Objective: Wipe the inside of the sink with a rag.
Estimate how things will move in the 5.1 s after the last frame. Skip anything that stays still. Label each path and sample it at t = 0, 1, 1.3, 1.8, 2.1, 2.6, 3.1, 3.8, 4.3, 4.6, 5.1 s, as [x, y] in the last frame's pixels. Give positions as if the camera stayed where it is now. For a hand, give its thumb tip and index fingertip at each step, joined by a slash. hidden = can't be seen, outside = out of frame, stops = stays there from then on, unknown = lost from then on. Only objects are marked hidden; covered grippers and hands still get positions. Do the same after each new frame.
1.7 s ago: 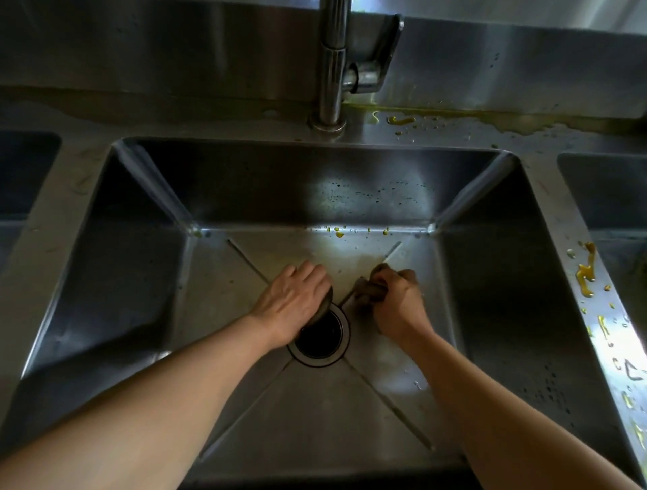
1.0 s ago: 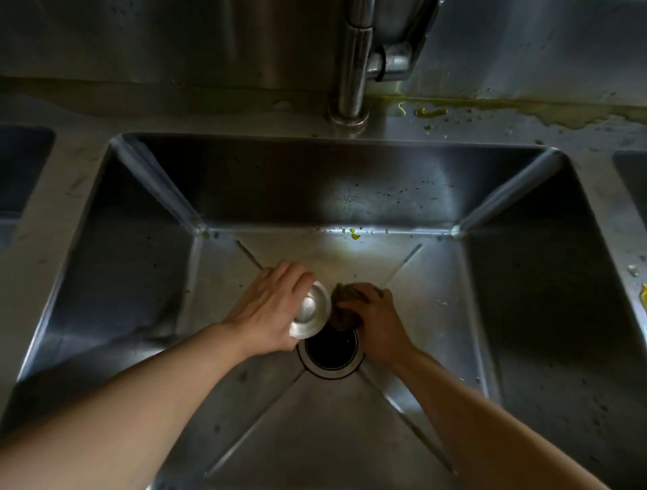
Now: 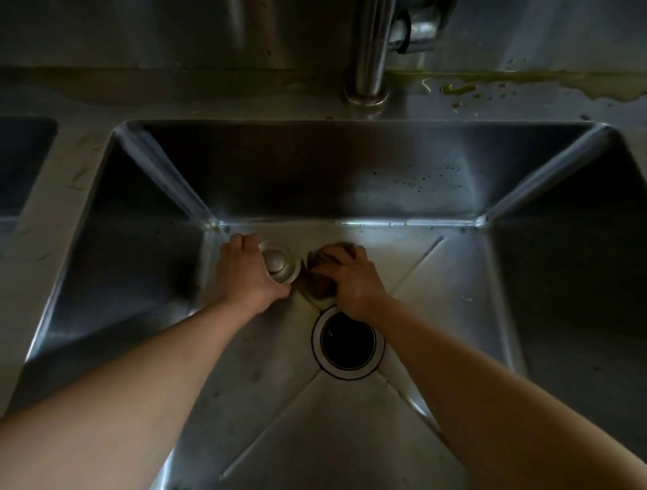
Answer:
brown rag: [321, 273] [364, 335] [384, 353] [484, 417] outside outside outside outside outside outside outside
round metal drain cover: [277, 264] [319, 266] stops
left hand: [289, 287]/[258, 238] [306, 295]/[290, 257] [290, 329]/[276, 291] [343, 357]/[341, 299] [473, 398]/[449, 317] outside outside outside [642, 301]/[619, 255] [638, 307]/[611, 262] [640, 319]/[620, 270]
right hand: [326, 283]/[307, 264] [380, 344]/[358, 320] [403, 361]/[374, 334] [509, 433]/[477, 369] outside unknown

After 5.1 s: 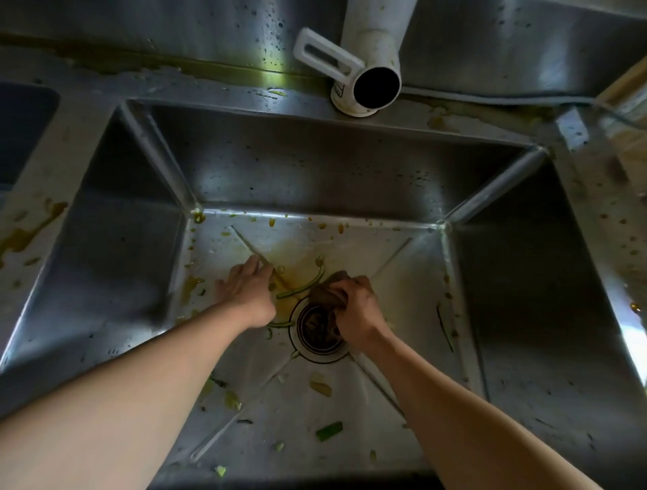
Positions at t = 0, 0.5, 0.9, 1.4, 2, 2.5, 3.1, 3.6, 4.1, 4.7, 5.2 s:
brown rag: [331, 292] [448, 300] [363, 303] [377, 266] [307, 255] [306, 282] [256, 280] [252, 278] [215, 308] [220, 230] [213, 255]
left hand: [261, 300]/[269, 256] [292, 306]/[297, 262] [286, 308]/[298, 260] [248, 288]/[262, 244] [242, 292]/[258, 245] [213, 299]/[222, 262] [211, 294]/[219, 261] [187, 341]/[191, 314] [187, 342]/[190, 313] [166, 261]/[188, 218] [124, 217]/[149, 197]
right hand: [343, 309]/[330, 285] [441, 332]/[464, 290] [352, 332]/[360, 309] [401, 265]/[392, 243] [317, 265]/[298, 242] [322, 271]/[295, 271] [270, 289]/[244, 274] [267, 279]/[242, 271] [212, 322]/[198, 307] [231, 234]/[210, 219] [209, 248]/[194, 234]

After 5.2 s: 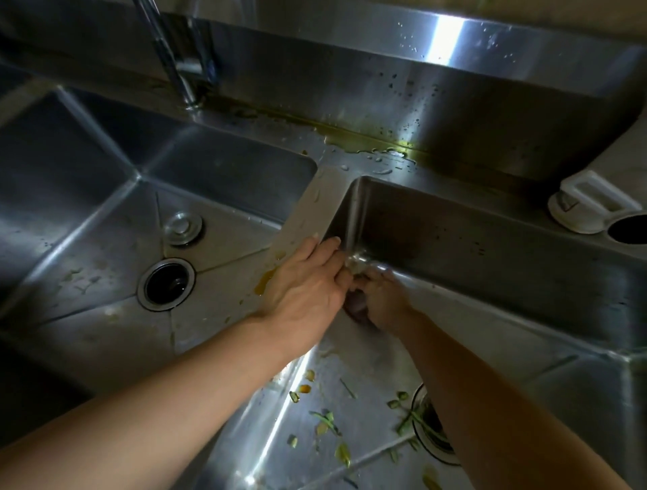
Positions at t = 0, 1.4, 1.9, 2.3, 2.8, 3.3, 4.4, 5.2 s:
brown rag: [357, 302] [415, 392] [403, 398] [394, 403] [292, 465] [349, 419] [397, 426] outside
left hand: [345, 275]/[352, 254] [315, 325]/[323, 322] [287, 398]/[299, 373] [281, 393]/[297, 374] [275, 429]/[294, 398] [264, 427]/[279, 418] [262, 433]/[275, 422] outside
right hand: [356, 295]/[345, 278] [419, 398]/[407, 386] [301, 382]/[308, 344] [406, 417]/[396, 374] [299, 462]/[291, 419] [361, 435]/[355, 400] [417, 434]/[404, 407] outside

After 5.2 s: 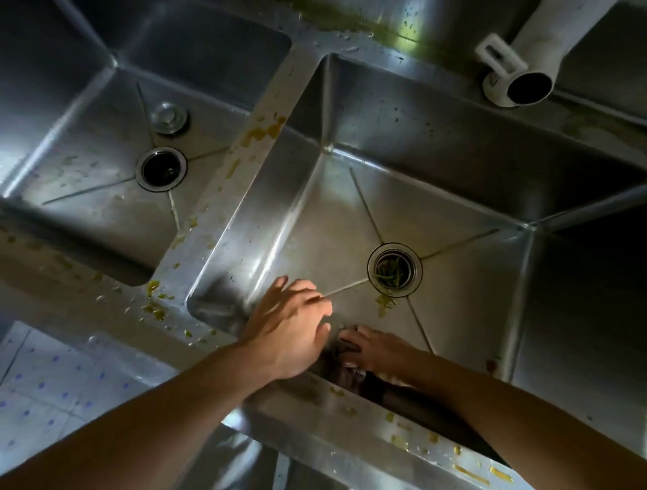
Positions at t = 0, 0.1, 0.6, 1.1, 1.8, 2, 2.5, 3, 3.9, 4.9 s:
brown rag: [344, 366] [343, 352] [386, 299] [408, 366] [445, 312] [486, 356] [470, 372] [405, 285] [333, 264] [419, 257]
left hand: [335, 317]/[336, 307] [335, 314]/[334, 310] [332, 319]/[335, 303] [386, 347]/[378, 344] [385, 352]/[380, 350] [396, 356]/[394, 339] [360, 291]/[363, 276] [328, 288]/[337, 278] [285, 262]/[303, 246] [333, 260]/[359, 231]
right hand: [359, 364]/[338, 355] [357, 352]/[338, 342] [402, 311]/[372, 293] [412, 367]/[404, 360] [456, 312]/[447, 290] [492, 351]/[503, 334] [473, 359]/[485, 354] [423, 282]/[430, 276] [338, 278]/[341, 254] [421, 268]/[424, 248]

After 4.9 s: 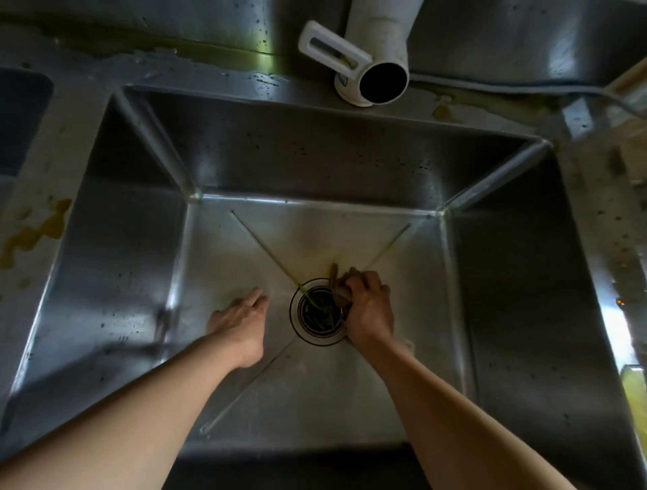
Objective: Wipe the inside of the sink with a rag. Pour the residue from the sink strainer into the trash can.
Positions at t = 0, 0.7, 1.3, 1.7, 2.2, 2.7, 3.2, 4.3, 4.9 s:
brown rag: [345, 287] [357, 217] [373, 292] [354, 313] [396, 309] [410, 314] stops
metal sink strainer basket: [320, 310] [320, 310] [320, 310] [320, 310] [320, 310] [320, 310] [321, 311] [346, 309] [390, 352]
left hand: [246, 334]/[267, 283] [267, 307]/[283, 264] [262, 341]/[279, 300] [255, 345]/[277, 301] [259, 345]/[280, 300] [264, 339]/[282, 301] [262, 336]/[275, 304] [326, 301]/[320, 301] [349, 348]/[352, 349]
right hand: [351, 298]/[347, 273] [362, 226]/[358, 200] [389, 297]/[379, 276] [361, 317]/[364, 294] [381, 327]/[392, 292] [340, 318]/[335, 307] [334, 317]/[334, 310] [377, 331]/[366, 321] [374, 411]/[417, 300]

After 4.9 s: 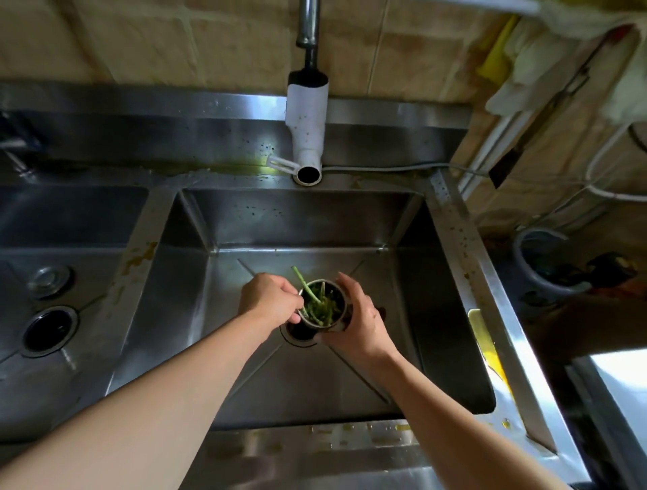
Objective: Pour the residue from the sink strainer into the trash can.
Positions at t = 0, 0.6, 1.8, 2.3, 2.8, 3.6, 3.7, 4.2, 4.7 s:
metal sink strainer basket: [322, 304] [364, 356] outside outside outside outside outside outside outside
left hand: [299, 303]/[299, 300] [295, 318]/[300, 326] outside outside outside/[362, 474] [353, 479]/[352, 479] [353, 480]/[352, 483] [352, 482]/[352, 479] outside/[359, 472]
right hand: [316, 338]/[338, 278] [326, 380]/[375, 335] outside outside outside outside outside outside outside

